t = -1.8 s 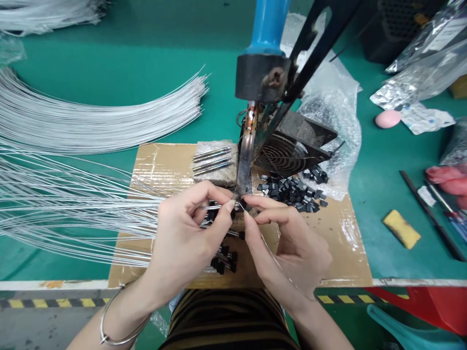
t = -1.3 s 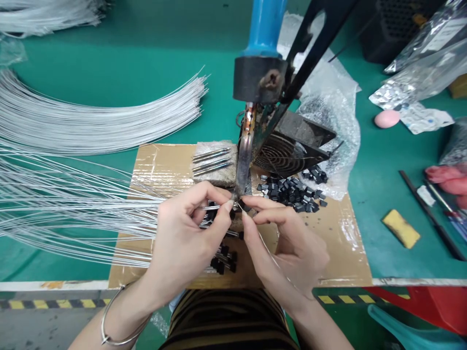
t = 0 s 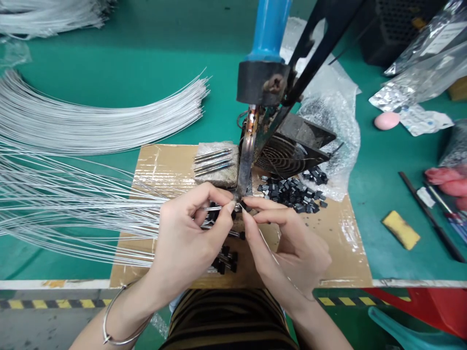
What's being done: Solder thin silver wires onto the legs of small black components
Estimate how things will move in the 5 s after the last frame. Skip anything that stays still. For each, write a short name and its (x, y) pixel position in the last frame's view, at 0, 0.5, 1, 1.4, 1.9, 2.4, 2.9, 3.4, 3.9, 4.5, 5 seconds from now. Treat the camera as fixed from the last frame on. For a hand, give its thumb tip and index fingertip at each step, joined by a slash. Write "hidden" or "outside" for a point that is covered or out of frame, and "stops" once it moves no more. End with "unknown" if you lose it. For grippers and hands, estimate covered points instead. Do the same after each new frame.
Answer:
thin solder wire: (272, 256) (272, 256) (298, 251) hidden hidden hidden hidden (271, 262) (273, 260) (282, 271) (279, 268)
thin silver-white wires: (112, 206) (112, 207) (109, 207) (98, 204) hidden hidden hidden hidden hidden hidden hidden
small black component: (241, 205) (241, 205) (238, 208) (226, 206) hidden hidden hidden hidden hidden hidden hidden
thin silver-white wires: hidden hidden hidden hidden (101, 144) (73, 156) (68, 224) (104, 211) (101, 220) (109, 228) (114, 224)
left hand: (232, 206)/(233, 212) (232, 207)/(234, 212) (228, 207)/(228, 213) (196, 208)/(204, 202) (173, 132)/(172, 134) (148, 133)/(145, 136) (176, 220)/(170, 232) (135, 167)/(127, 171) (219, 244)/(224, 243) (227, 247)/(227, 258) (236, 241)/(232, 255)
right hand: (249, 220)/(249, 222) (247, 222)/(249, 221) (271, 210)/(277, 210) (385, 217)/(331, 200) (369, 215)/(322, 206) (357, 215)/(319, 208) (274, 238)/(264, 250) (232, 243)/(237, 261) (240, 247)/(242, 263) (243, 242)/(246, 260) (250, 239)/(245, 256)

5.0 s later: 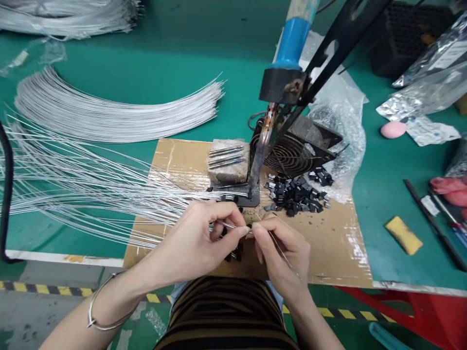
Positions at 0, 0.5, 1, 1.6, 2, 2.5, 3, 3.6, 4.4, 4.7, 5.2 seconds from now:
thin solder wire: (283, 255) (287, 254) (276, 251) (280, 227) (284, 238) (283, 235) stops
thin silver-white wires: (139, 202) (147, 189) (135, 203) (144, 201) (147, 196) stops
left hand: (243, 228)/(239, 241) (209, 199)/(202, 210) (232, 225)/(240, 230) (239, 215)/(235, 221) (236, 211)/(233, 219) (237, 211)/(235, 219) (239, 214)/(235, 223) (241, 215)/(237, 226) (239, 213)/(238, 222) (241, 211)/(239, 219) (239, 213)/(237, 218)
right hand: (257, 227)/(251, 243) (258, 226)/(257, 242) (246, 229)/(248, 244) (286, 214)/(250, 216) (252, 213)/(243, 209) (248, 216)/(244, 212) (251, 216)/(247, 215) (253, 217)/(246, 220) (254, 213)/(249, 217) (256, 211)/(249, 212) (253, 215)/(248, 215)

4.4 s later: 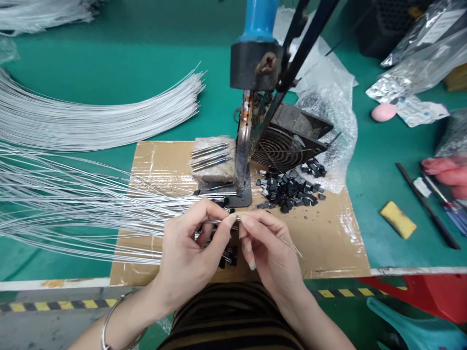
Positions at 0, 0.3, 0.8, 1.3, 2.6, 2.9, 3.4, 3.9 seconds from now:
thin solder wire: (280, 238) (280, 238) (277, 238) (278, 234) (320, 255) (331, 251) (313, 242) (292, 242)
thin silver-white wires: (118, 214) (118, 214) (119, 213) (120, 215) (124, 214) (124, 213) (125, 211) (130, 212)
small black component: hidden hidden hidden hidden (285, 209) (291, 212) (267, 216) (245, 222)
left hand: (229, 218)/(228, 228) (230, 216)/(229, 225) (228, 218)/(227, 224) (230, 223)/(229, 231) (229, 216)/(230, 220) (228, 218)/(232, 221) (228, 216)/(229, 217) (235, 223)/(237, 229)
right hand: (244, 218)/(239, 222) (246, 215)/(238, 217) (243, 220)/(238, 220) (245, 222)/(244, 228) (285, 212)/(289, 208) (294, 215)/(294, 211) (272, 216)/(268, 212) (248, 219)/(243, 212)

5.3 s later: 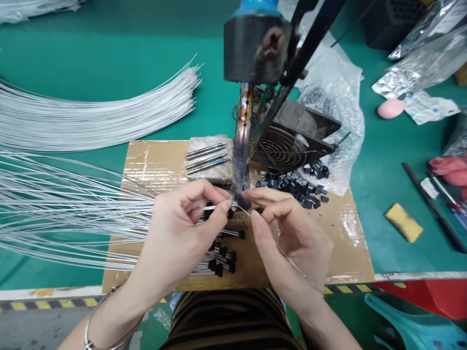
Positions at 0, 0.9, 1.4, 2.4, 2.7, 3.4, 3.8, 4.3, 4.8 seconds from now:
thin solder wire: (279, 248) (280, 248) (280, 249) (277, 254) (276, 255) (274, 256) (273, 257) (273, 259) (272, 261)
thin silver-white wires: (109, 209) (107, 204) (102, 206) (95, 208) (95, 208) (92, 210) (89, 211) stops
right hand: (253, 220)/(258, 230) (253, 216)/(259, 229) (252, 216)/(259, 231) (249, 220)/(253, 230) (248, 221)/(251, 227) (247, 220)/(250, 227) (247, 221)/(249, 226) (245, 222)/(247, 227) (245, 220)/(245, 226)

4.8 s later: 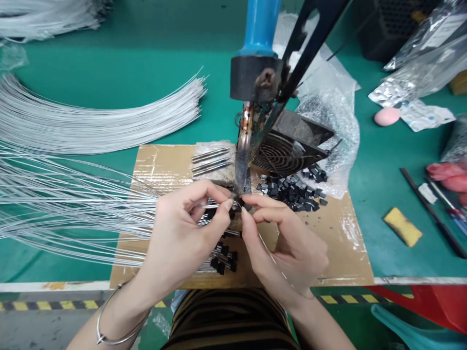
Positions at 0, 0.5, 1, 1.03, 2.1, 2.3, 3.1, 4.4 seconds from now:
thin solder wire: (271, 256) (271, 256) (271, 256) (271, 256) (297, 254) (341, 217) (338, 220) (273, 258)
thin silver-white wires: (110, 206) (109, 206) (108, 207) (108, 207) (99, 210) (91, 211) hidden hidden
small black component: (239, 203) (239, 203) (239, 204) (239, 204) (230, 208) (220, 210) hidden hidden
thin silver-white wires: hidden hidden hidden hidden hidden hidden (90, 140) (109, 225)
left hand: (232, 204)/(231, 210) (232, 204)/(231, 210) (231, 205)/(230, 211) (231, 205)/(230, 211) (216, 208)/(216, 215) (205, 213)/(208, 213) (160, 125)/(159, 128) (211, 238)/(210, 239)
right hand: (247, 219)/(247, 223) (247, 218)/(247, 222) (248, 217)/(247, 222) (248, 217)/(247, 221) (306, 204)/(297, 208) (386, 218)/(335, 203) (367, 213)/(325, 208) (246, 241)/(248, 259)

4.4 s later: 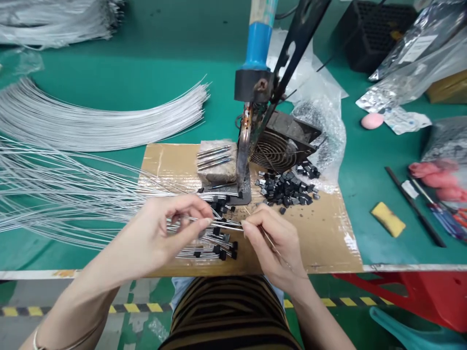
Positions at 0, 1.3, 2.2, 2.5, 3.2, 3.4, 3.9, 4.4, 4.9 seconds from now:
thin solder wire: (270, 239) (278, 232) (281, 233) (280, 233) (279, 235) (278, 235) (277, 230) (278, 230) (278, 234)
thin silver-white wires: (128, 206) (139, 204) stops
left hand: (215, 223)/(214, 225) (234, 217)/(230, 227) (231, 217)/(232, 226) (233, 217)/(233, 226) (231, 217)/(235, 222) stops
right hand: (246, 226)/(248, 242) (243, 220)/(239, 218) (247, 215)/(243, 219) (248, 214)/(243, 217) (244, 218)/(240, 218) (245, 218)/(240, 217) (248, 218)/(243, 219) stops

